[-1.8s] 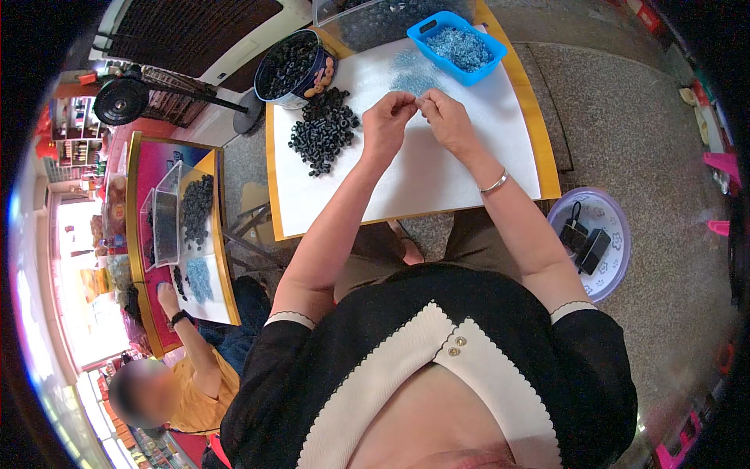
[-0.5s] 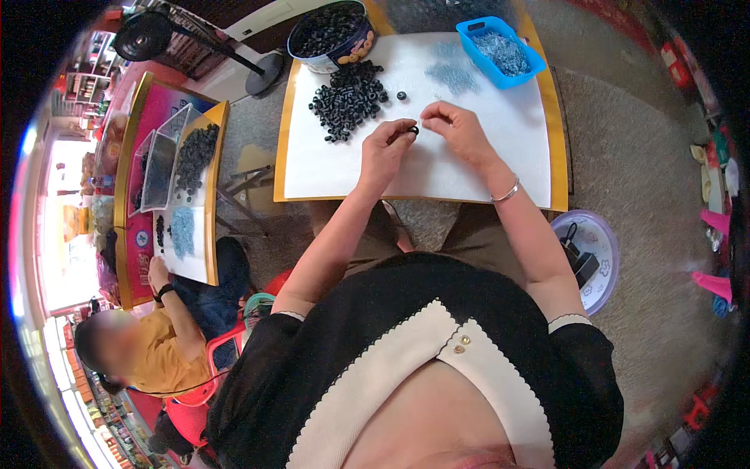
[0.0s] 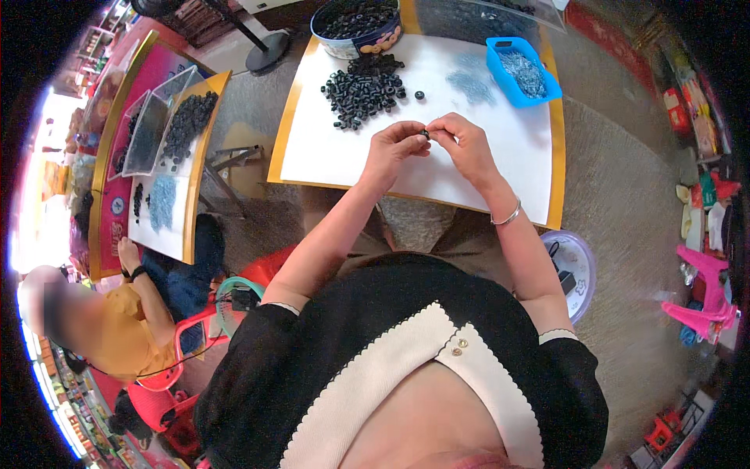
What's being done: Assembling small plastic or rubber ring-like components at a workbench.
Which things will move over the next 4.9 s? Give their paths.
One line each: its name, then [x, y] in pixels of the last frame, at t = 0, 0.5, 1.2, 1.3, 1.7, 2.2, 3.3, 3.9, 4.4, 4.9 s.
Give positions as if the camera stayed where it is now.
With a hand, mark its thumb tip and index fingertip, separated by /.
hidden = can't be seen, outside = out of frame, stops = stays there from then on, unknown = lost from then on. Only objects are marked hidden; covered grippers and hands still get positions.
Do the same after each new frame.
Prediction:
black plastic ring: [424, 135] [409, 122] [419, 135] [419, 135] [418, 134] [411, 124] [409, 130] [418, 138] [422, 142] [432, 145]
small black plastic cylinder: hidden hidden hidden hidden [395, 107] [410, 97] [425, 124] [422, 138] [428, 141] [438, 146]
left hand: [422, 136]/[425, 129] [402, 125]/[409, 117] [415, 137]/[423, 131] [414, 136]/[423, 130] [415, 136]/[422, 130] [405, 126]/[413, 119] [398, 127]/[406, 119] [408, 136]/[418, 129] [416, 139]/[425, 135] [427, 147]/[432, 140]
right hand: [434, 134]/[432, 130] [465, 119]/[466, 119] [398, 102]/[396, 98] [400, 102]/[398, 97] [396, 100]/[394, 95] [416, 95]/[411, 92] [430, 127]/[426, 121] [431, 138]/[427, 133] [436, 143]/[436, 136] [442, 149]/[444, 141]

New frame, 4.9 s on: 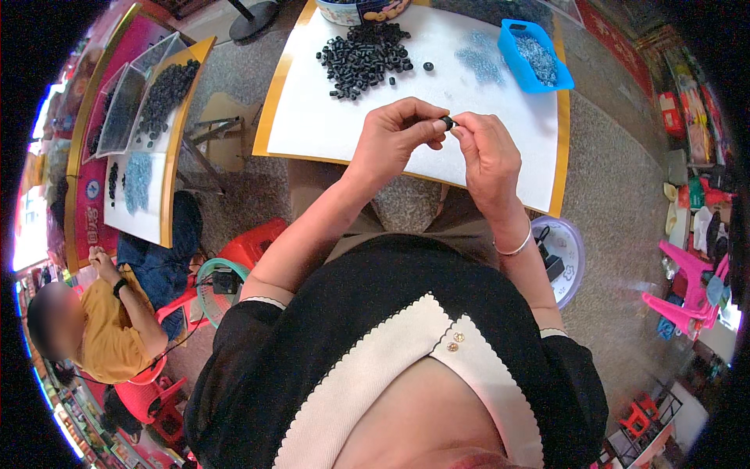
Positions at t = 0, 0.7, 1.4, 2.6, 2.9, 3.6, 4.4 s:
black plastic ring: [446, 122] [456, 128] [462, 128] [468, 134] [471, 145] stops
small black plastic cylinder: [452, 123] [464, 130] [472, 127] [475, 133] [477, 146] [481, 140] hidden
left hand: [440, 123]/[444, 116] [448, 127]/[452, 122] [450, 124]/[459, 119] [459, 127]/[466, 125] [459, 135]/[468, 138] [462, 129]/[470, 129] [467, 133]/[472, 140]
right hand: [456, 127]/[459, 119] [464, 137]/[469, 128] [470, 134]/[477, 121] [475, 138]/[480, 131] [475, 149]/[481, 140] [477, 148]/[482, 136] [474, 151]/[472, 133]

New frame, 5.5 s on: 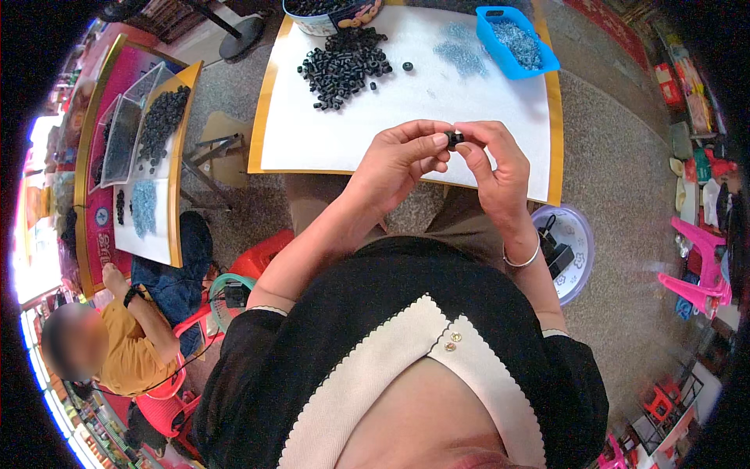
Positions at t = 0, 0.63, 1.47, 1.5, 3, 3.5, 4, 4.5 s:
left hand: [440, 136]/[449, 130] [446, 134]/[453, 131] [448, 137]/[454, 132] [448, 137]/[454, 132] [451, 142]/[456, 134] [450, 141]/[457, 139] [440, 129]/[452, 131] [451, 144]/[461, 144]
right hand: [463, 141]/[462, 130] [463, 140]/[467, 136] [471, 143]/[472, 136] [470, 143]/[472, 136] [461, 153]/[466, 142] [457, 155]/[462, 148] [458, 155]/[458, 138] [450, 162]/[451, 140]

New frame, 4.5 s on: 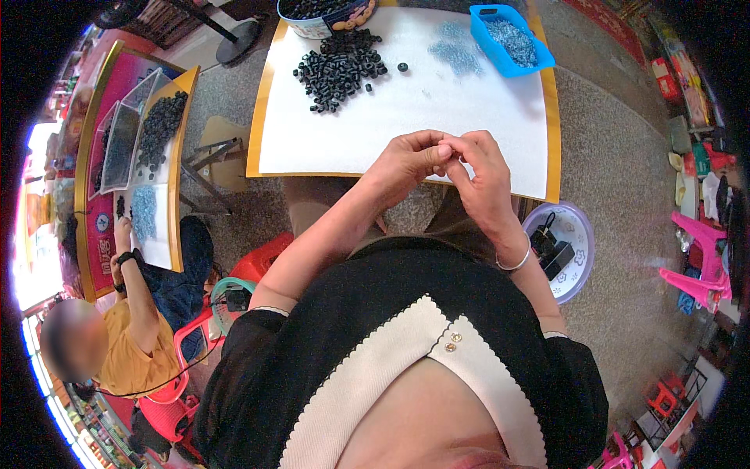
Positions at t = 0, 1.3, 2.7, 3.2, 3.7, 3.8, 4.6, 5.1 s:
left hand: [448, 145]/[457, 145] [442, 162]/[450, 186] [437, 152]/[437, 146] [435, 145]/[443, 168] [435, 149]/[444, 151] [437, 152]/[444, 151] [430, 139]/[443, 147] [444, 145]/[454, 157]
right hand: [447, 163]/[447, 141] [451, 161]/[429, 160] [448, 144]/[457, 154] [449, 146]/[458, 152] [450, 154]/[456, 148] [448, 155]/[455, 151] [469, 144]/[462, 144] [457, 155]/[454, 144]

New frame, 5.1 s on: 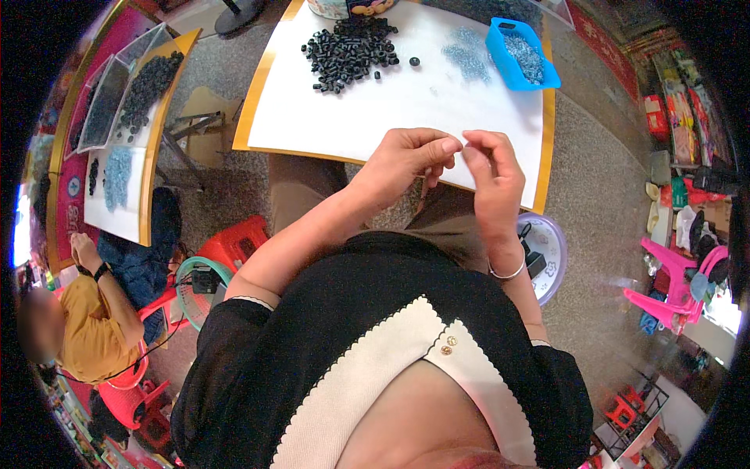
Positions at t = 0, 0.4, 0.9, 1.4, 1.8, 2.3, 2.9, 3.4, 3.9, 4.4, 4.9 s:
black plastic ring: [454, 136] [457, 135] [461, 133] [455, 135] [458, 141] [454, 142] [527, 36] outside hidden hidden hidden
black plastic ring: [414, 61] [414, 61] [414, 61] [414, 61] [414, 61] [414, 61] [414, 61] [414, 61] [414, 61] [417, 94] [397, 101]
left hand: [453, 140]/[459, 154] [454, 144]/[464, 159] [442, 126]/[456, 137] [444, 131]/[453, 138] [446, 139]/[453, 148] [449, 144]/[456, 151] [442, 140]/[449, 146] [426, 125]/[435, 130] [407, 128]/[416, 133] [407, 95]/[412, 91] [394, 103]/[400, 100]
right hand: [464, 152]/[462, 141] [467, 148]/[444, 130] [455, 145]/[452, 125] [460, 145]/[461, 124] [463, 148]/[463, 130] [457, 155]/[460, 135] [442, 157]/[446, 134] outside [423, 66]/[421, 60] [418, 100]/[420, 86] [453, 118]/[453, 110]

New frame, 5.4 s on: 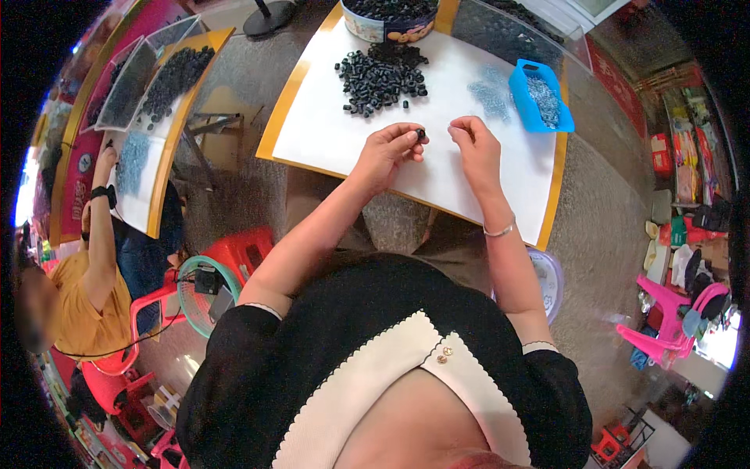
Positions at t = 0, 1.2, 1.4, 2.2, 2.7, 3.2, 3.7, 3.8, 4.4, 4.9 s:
small black plastic cylinder: [405, 104] [405, 103] [408, 101] [418, 134] [424, 137] [429, 140] [431, 139] hidden hidden hidden
right hand: [455, 130]/[453, 127] [415, 106]/[417, 103] [414, 105]/[415, 100] [429, 137]/[423, 125] [433, 145]/[424, 135] [435, 143]/[434, 135] stops

